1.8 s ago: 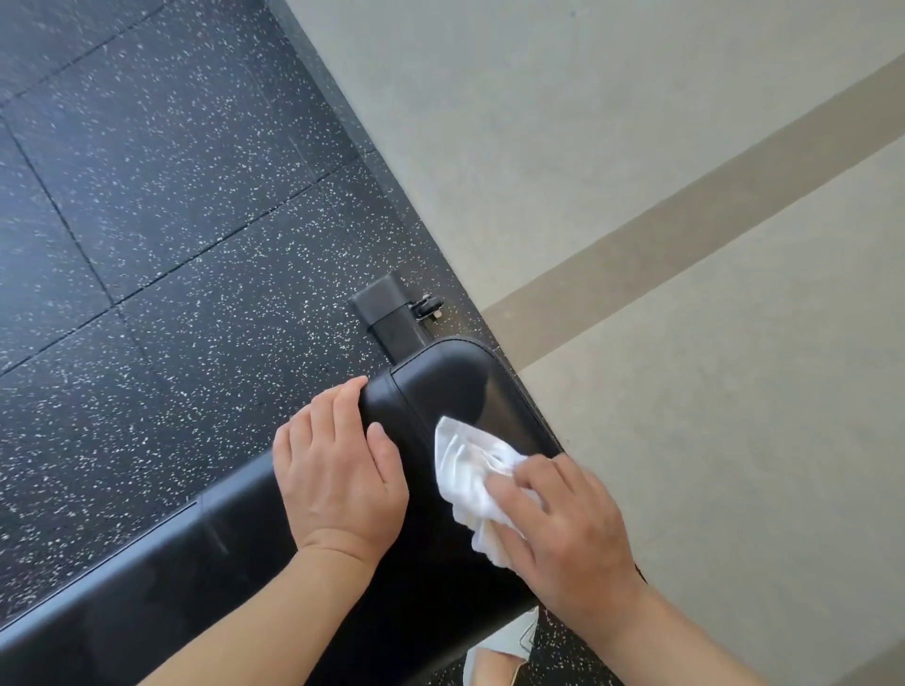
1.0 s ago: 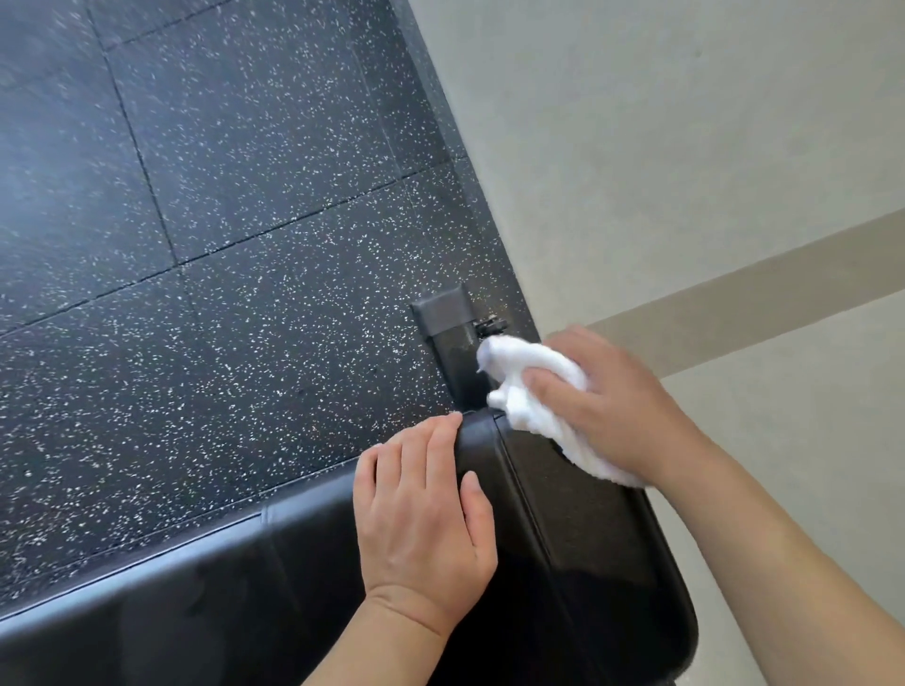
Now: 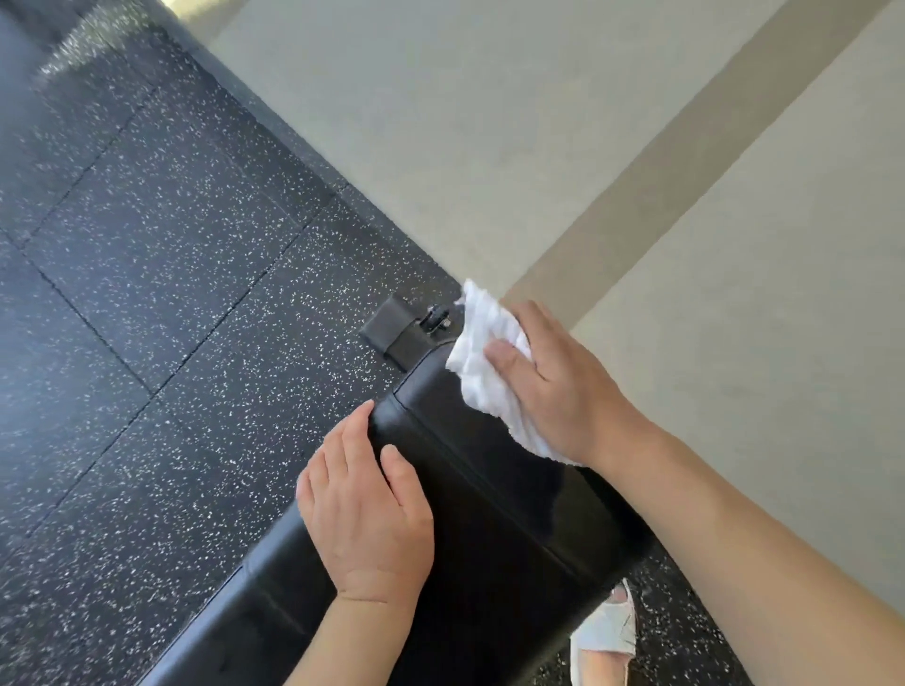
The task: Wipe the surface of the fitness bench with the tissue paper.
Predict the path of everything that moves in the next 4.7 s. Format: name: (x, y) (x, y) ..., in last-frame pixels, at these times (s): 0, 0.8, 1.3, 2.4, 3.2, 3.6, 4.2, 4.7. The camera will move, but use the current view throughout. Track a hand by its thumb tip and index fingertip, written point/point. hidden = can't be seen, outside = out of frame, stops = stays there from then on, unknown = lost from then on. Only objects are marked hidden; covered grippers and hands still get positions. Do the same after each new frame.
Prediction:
crumpled white tissue paper: (492, 365) (547, 399) (478, 346) (629, 600) (630, 514) (551, 538) (556, 488) (474, 373)
left hand: (386, 452)/(369, 408) (437, 404)/(411, 360) (438, 403)/(414, 358) (443, 404)/(414, 355) (442, 405)/(416, 361) (444, 402)/(417, 357) (455, 404)/(414, 356) (442, 401)/(414, 360)
right hand: (494, 336)/(503, 348) (557, 378)/(561, 391) (483, 313)/(494, 335) (647, 591)/(645, 587) (641, 524)/(650, 509) (562, 566)/(573, 548) (583, 513)/(586, 499) (483, 374)/(490, 348)

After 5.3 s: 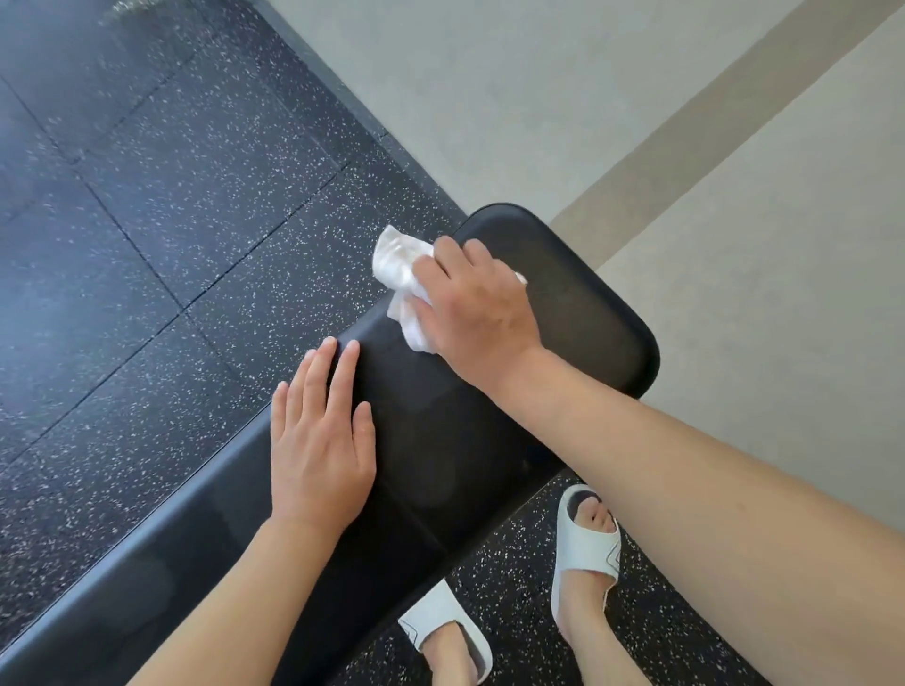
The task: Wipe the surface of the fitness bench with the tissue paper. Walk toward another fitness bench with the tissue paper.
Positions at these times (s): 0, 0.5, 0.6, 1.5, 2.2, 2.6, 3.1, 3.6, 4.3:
crumpled white tissue paper: (410, 283) (417, 387) (401, 329) (374, 390) hidden hidden hidden hidden hidden
left hand: (358, 403)/(344, 347) (313, 447)/(287, 391) (312, 449)/(288, 393) (217, 475)/(195, 404) unknown
right hand: (430, 297)/(435, 287) (441, 374)/(453, 372) (417, 330)/(431, 323) (396, 383)/(400, 367) unknown

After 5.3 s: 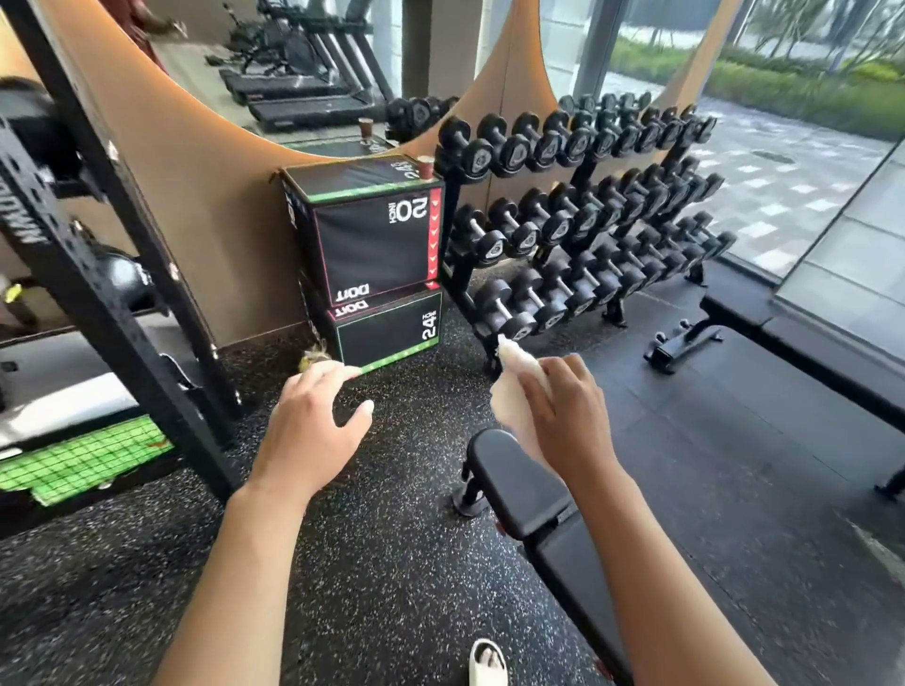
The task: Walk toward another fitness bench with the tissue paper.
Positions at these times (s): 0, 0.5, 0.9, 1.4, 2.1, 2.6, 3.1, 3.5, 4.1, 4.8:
crumpled white tissue paper: (518, 396) (507, 287) (514, 251) (500, 217) (503, 187) (565, 169) (586, 159) (611, 155) (713, 184) (756, 182)
left hand: (368, 403)/(360, 374) (400, 294)/(392, 275) (426, 245)/(419, 230) (424, 197)/(424, 186) (439, 168)/(442, 159) (508, 153)/(512, 143) (542, 146)/(547, 135) (578, 140)/(585, 131) (674, 166)/(681, 158) (717, 165)/(722, 160)
right hand: (527, 373)/(531, 376) (513, 269)/(516, 277) (521, 236)/(523, 243) (507, 203)/(509, 212) (511, 173)/(513, 185) (574, 160)/(574, 169) (594, 150)/(594, 160) (619, 145)/(619, 155) (724, 177)/(721, 185) (767, 175)/(764, 182)

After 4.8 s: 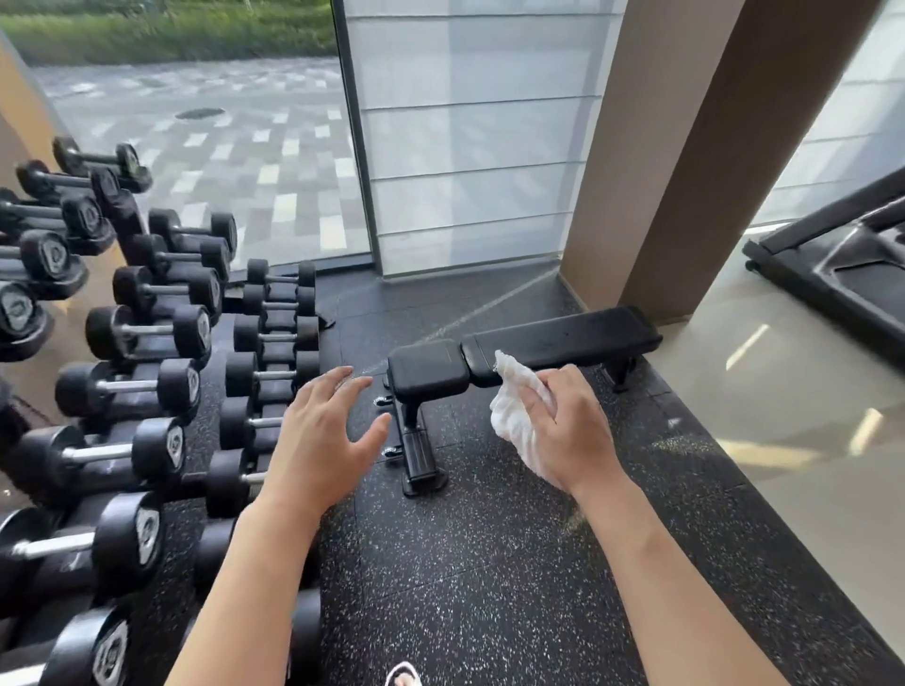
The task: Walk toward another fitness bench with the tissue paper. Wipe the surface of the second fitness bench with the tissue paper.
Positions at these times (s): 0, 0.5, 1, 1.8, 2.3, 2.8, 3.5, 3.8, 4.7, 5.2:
crumpled white tissue paper: (518, 407) (462, 309) (478, 240) (433, 220) (424, 269) (407, 330) (399, 377) (387, 348) (416, 353) (401, 341)
left hand: (384, 416)/(367, 377) (360, 309)/(346, 286) (396, 242)/(377, 234) (369, 221)/(360, 210) (378, 278)/(375, 269) (392, 349)/(389, 341) (409, 388)/(395, 375) (409, 394)/(394, 372) (408, 359)/(401, 353) (412, 365)/(404, 358)
right hand: (525, 382)/(528, 395) (467, 287)/(471, 299) (480, 221)/(481, 234) (436, 209)/(435, 213) (426, 261)/(425, 264) (406, 322)/(407, 323) (404, 376)/(406, 376) (390, 343)/(392, 341) (419, 349)/(422, 354) (407, 347)/(409, 345)

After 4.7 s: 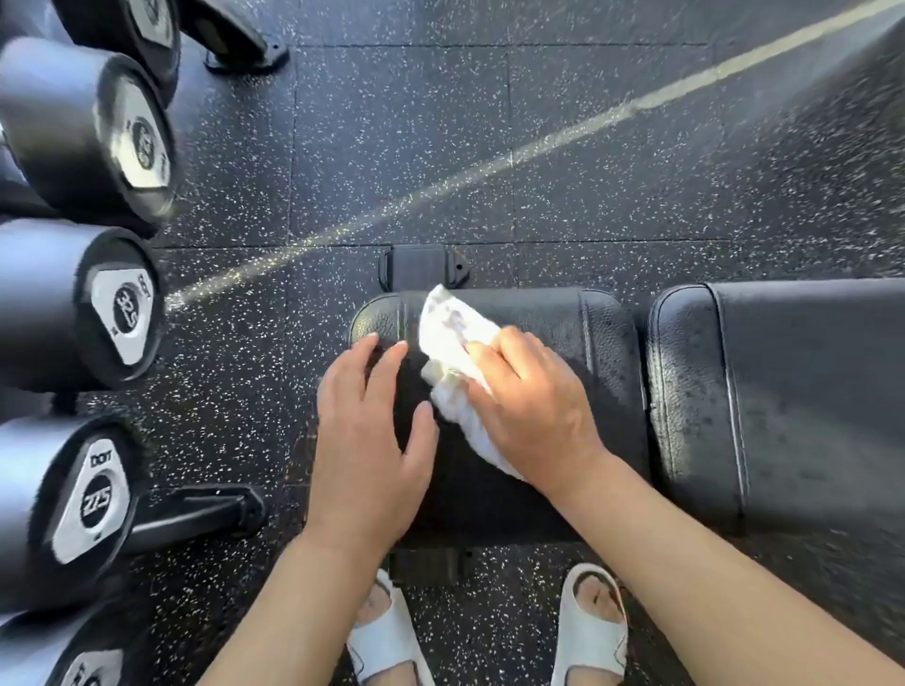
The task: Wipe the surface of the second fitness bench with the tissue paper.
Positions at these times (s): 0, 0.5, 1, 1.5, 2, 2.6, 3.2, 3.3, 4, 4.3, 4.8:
crumpled white tissue paper: (458, 368) (407, 288) (555, 331) (554, 452) (528, 291) (514, 312) (483, 311) (425, 301) (459, 285) (435, 299) (395, 281)
left hand: (416, 401)/(397, 349) (431, 411)/(406, 361) (437, 408)/(405, 355) (438, 410)/(403, 357) (443, 408)/(407, 357) (441, 411)/(408, 358) (440, 412)/(409, 364) stops
right hand: (475, 362)/(481, 365) (426, 318)/(436, 310) (575, 331)/(570, 333) (563, 456)/(562, 438) (549, 287)/(558, 284) (533, 302)/(543, 296) (507, 312)/(506, 296) (438, 289)/(452, 284) (444, 254)/(444, 265) (429, 267)/(435, 286) (386, 264)/(389, 256)

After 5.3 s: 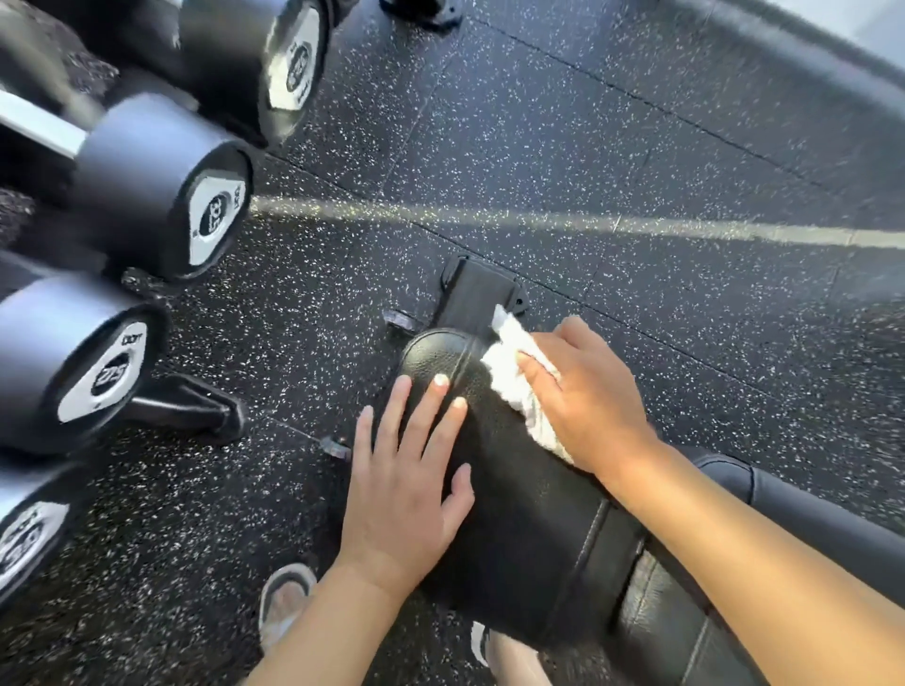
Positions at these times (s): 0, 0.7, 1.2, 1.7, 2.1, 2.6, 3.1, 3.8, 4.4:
crumpled white tissue paper: (520, 379) (365, 393) (296, 525) (362, 525) (539, 386) (562, 418) (568, 450) (625, 423) (530, 589)
left hand: (456, 463)/(451, 402) (360, 564)/(371, 523) (309, 639)/(331, 578) (311, 486)/(321, 457) (458, 396)/(476, 368) (522, 379)/(527, 358) (539, 404)/(542, 366) (505, 462)/(550, 408) (507, 462)/(554, 412)
right hand: (524, 356)/(527, 355) (339, 364)/(390, 364) (289, 513)/(325, 496) (360, 538)/(386, 514) (554, 370)/(571, 369) (577, 441)/(583, 435) (575, 471)/(583, 472) (639, 434)/(656, 437) (526, 607)/(542, 602)

